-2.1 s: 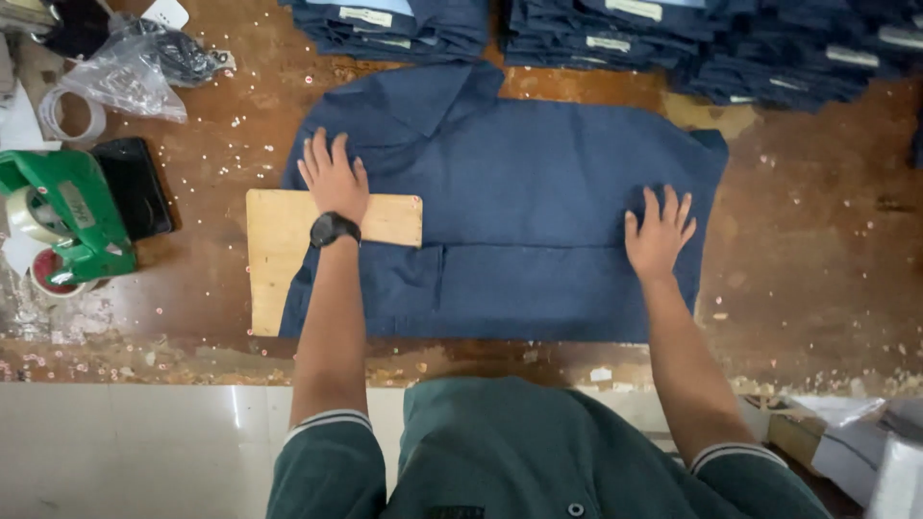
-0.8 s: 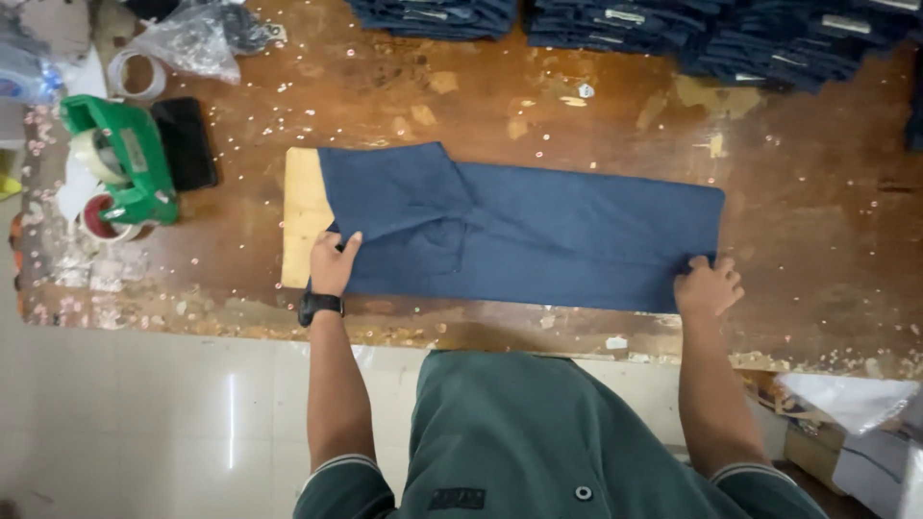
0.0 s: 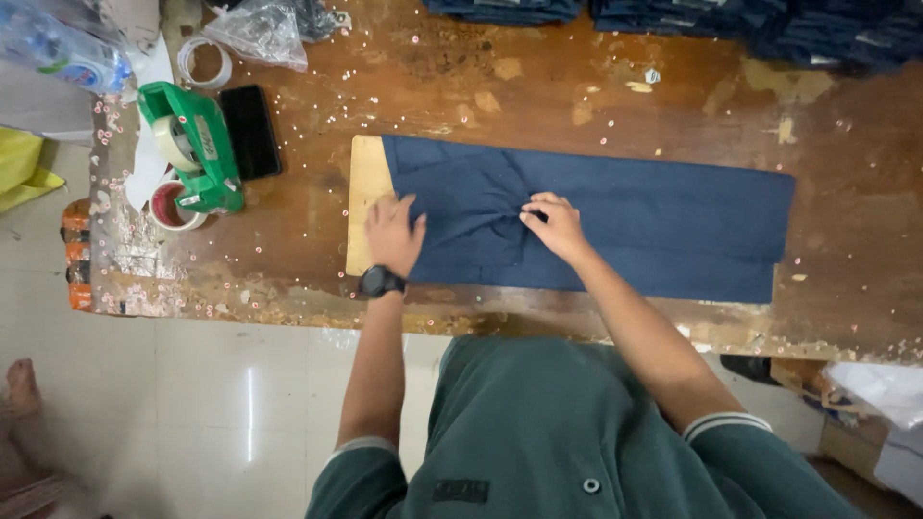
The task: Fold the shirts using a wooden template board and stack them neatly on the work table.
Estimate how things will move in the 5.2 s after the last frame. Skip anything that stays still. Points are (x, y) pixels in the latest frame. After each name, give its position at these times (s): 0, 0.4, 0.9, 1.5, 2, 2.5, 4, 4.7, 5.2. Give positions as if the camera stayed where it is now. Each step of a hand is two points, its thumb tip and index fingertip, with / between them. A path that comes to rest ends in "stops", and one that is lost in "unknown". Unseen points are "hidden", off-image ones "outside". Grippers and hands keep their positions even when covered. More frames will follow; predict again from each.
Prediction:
navy shirt with patterned placket: (584, 225) (578, 223) (588, 220) (597, 222) (573, 228) (546, 238) (422, 223) (500, 207) (538, 231)
wooden template board: (369, 195) (369, 195) (369, 195) (369, 195) (369, 195) (369, 195) (356, 209) (582, 245) (594, 286)
left hand: (425, 215)/(417, 196) (502, 224)/(502, 198) (544, 239)/(541, 213) (761, 314)/(780, 276) (750, 296)/(751, 273) (608, 289)/(614, 298) (393, 282)/(401, 290) (488, 312)/(485, 299) (533, 315)/(521, 312)
right hand: (525, 211)/(525, 205) (546, 224)/(548, 215) (616, 200)/(617, 171) (798, 198)/(822, 172) (766, 176)/(768, 160) (678, 220)/(657, 208) (389, 175)/(387, 146) (574, 156)/(557, 145) (620, 218)/(617, 206)

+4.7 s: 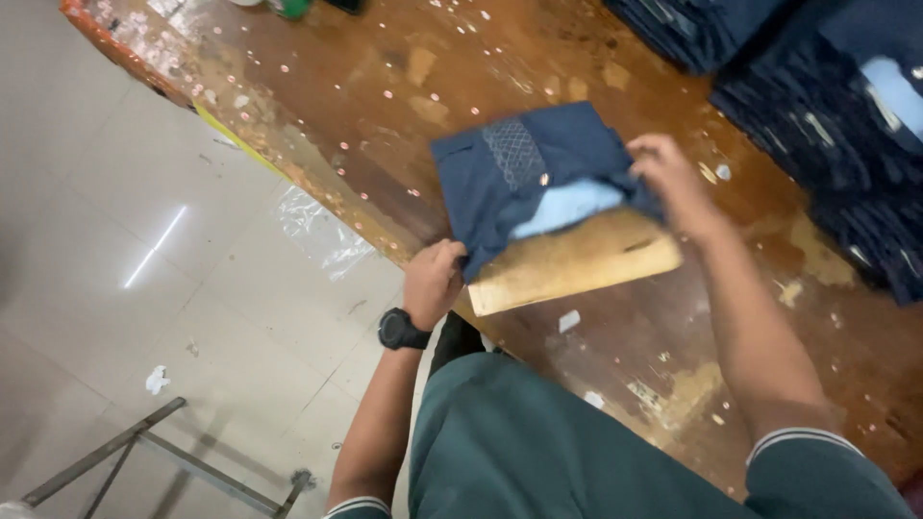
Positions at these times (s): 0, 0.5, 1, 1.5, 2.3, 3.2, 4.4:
navy shirt with patterned placket: (537, 173) (544, 230) (556, 233) (555, 236) (553, 230) (565, 242) (555, 239)
wooden template board: (577, 262) (553, 315) (566, 318) (565, 321) (567, 318) (566, 323) (782, 319)
left hand: (456, 262)/(463, 247) (489, 297)/(481, 289) (502, 297)/(494, 286) (510, 299)/(505, 289) (506, 297)/(493, 290) (544, 219)/(551, 194) (500, 280)/(477, 263)
right hand: (633, 171)/(624, 153) (616, 270)/(620, 260) (618, 275)/(621, 264) (632, 272)/(634, 266) (624, 274)/(626, 268) (568, 328)/(563, 331) (642, 269)/(651, 258)

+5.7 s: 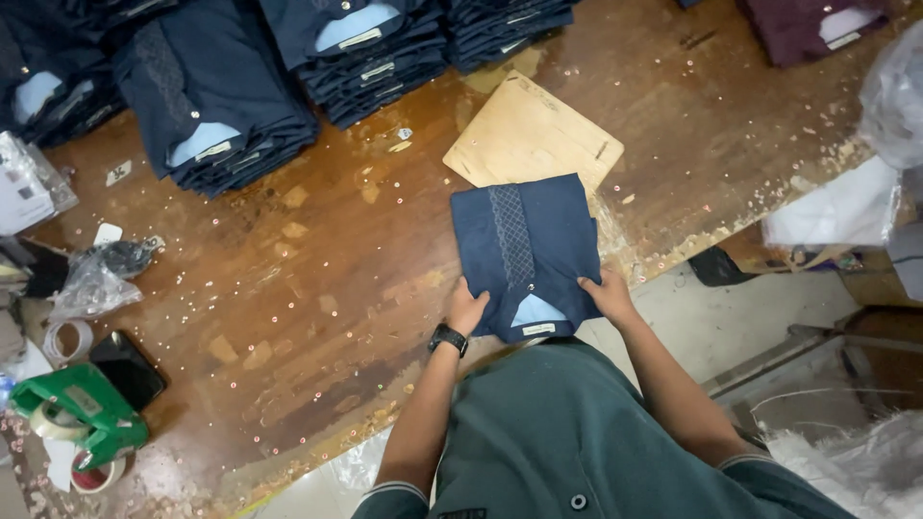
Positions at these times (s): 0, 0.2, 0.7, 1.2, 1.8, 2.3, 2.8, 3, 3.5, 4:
navy shirt with patterned placket: (525, 257) (527, 250) (552, 229) (581, 209) (588, 198) stops
left hand: (488, 291)/(464, 278) (493, 289)/(469, 275) (518, 269)/(501, 257) (548, 249)/(530, 239) (556, 239)/(533, 229) (557, 239)/(535, 229) (555, 239)/(538, 228) (559, 237)/(542, 226) stops
right hand: (577, 277)/(580, 276) (581, 271)/(584, 271) (610, 244)/(612, 246) (639, 221)/(639, 222) (651, 206)/(648, 208) stops

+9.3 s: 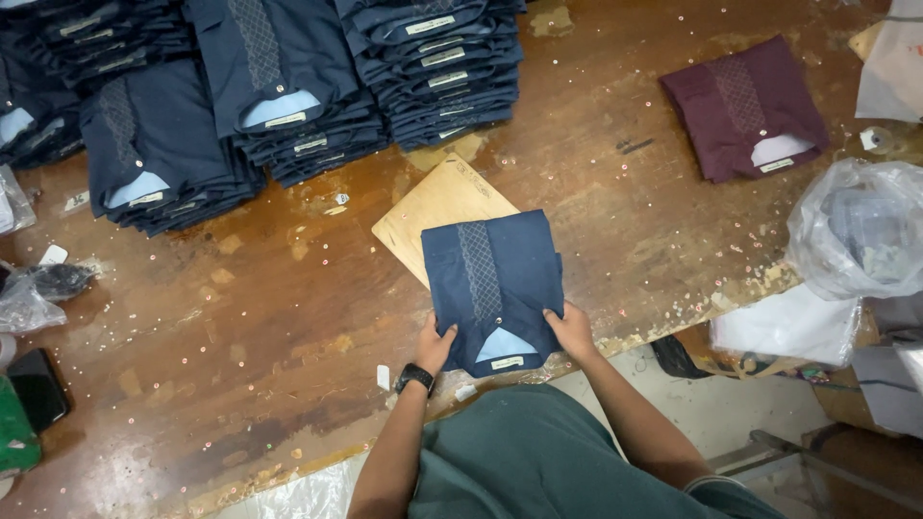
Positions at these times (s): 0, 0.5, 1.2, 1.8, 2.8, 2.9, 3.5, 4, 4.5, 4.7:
navy shirt with patterned placket: (493, 290) (493, 291) (478, 158) outside outside outside hidden hidden hidden hidden
left hand: (456, 324)/(445, 310) (453, 315)/(438, 296) (419, 192)/(412, 157) outside (398, 410)/(384, 396) (398, 438)/(383, 427) outside outside outside outside
right hand: (547, 309)/(548, 305) (529, 313)/(538, 292) (540, 174)/(540, 164) outside (416, 367)/(411, 355) (409, 414)/(400, 405) outside outside outside outside

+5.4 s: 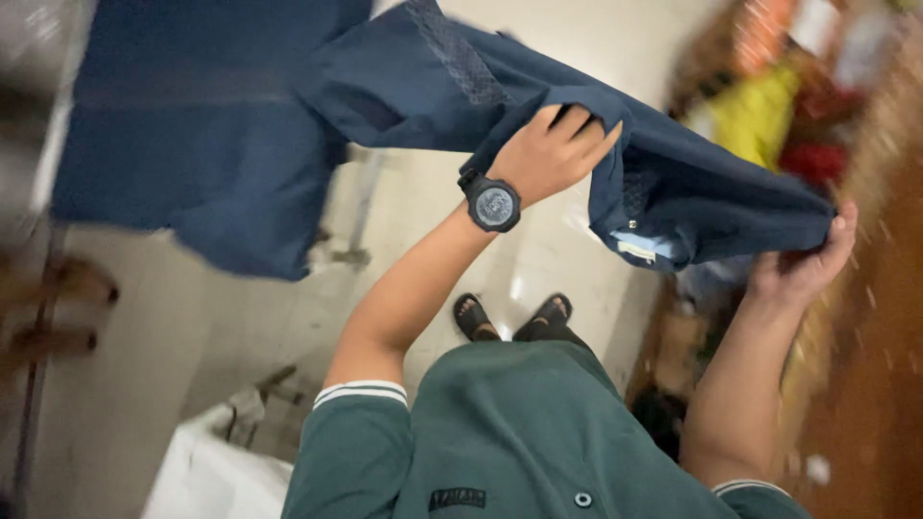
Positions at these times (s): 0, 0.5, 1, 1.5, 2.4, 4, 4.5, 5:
navy shirt with patterned placket: (606, 137) outside outside outside (888, 456) outside outside outside
left hand: (590, 134)/(622, 126) outside outside (922, 385)/(907, 378) outside outside outside outside
right hand: (839, 225)/(847, 214) outside outside outside outside unknown

